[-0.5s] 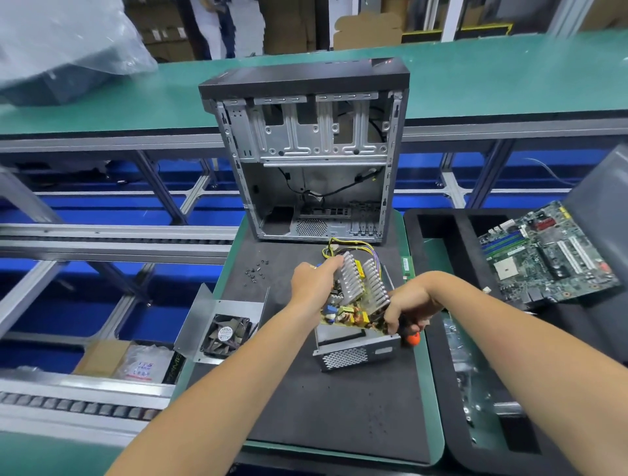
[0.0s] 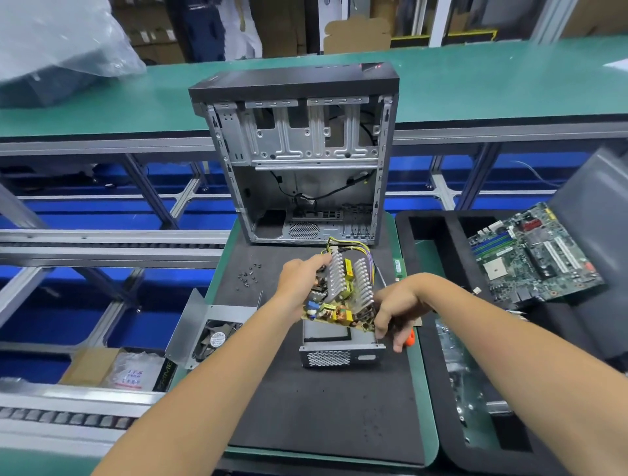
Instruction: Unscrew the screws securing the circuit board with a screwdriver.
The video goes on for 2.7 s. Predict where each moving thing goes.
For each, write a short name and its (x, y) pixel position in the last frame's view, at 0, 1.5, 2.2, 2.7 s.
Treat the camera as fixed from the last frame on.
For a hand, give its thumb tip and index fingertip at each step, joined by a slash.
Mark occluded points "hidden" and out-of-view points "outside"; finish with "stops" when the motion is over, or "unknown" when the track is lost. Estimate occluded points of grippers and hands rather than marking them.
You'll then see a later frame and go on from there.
power supply circuit board with heatsinks and yellow wires: (341, 289) (286, 264) (298, 278) (308, 284)
left hand: (331, 251)/(320, 265) (273, 240)/(285, 247) (293, 251)/(300, 262) (293, 262)/(294, 266)
right hand: (380, 334)/(378, 328) (330, 298)/(331, 300) (313, 265)/(316, 269) (317, 268)/(320, 274)

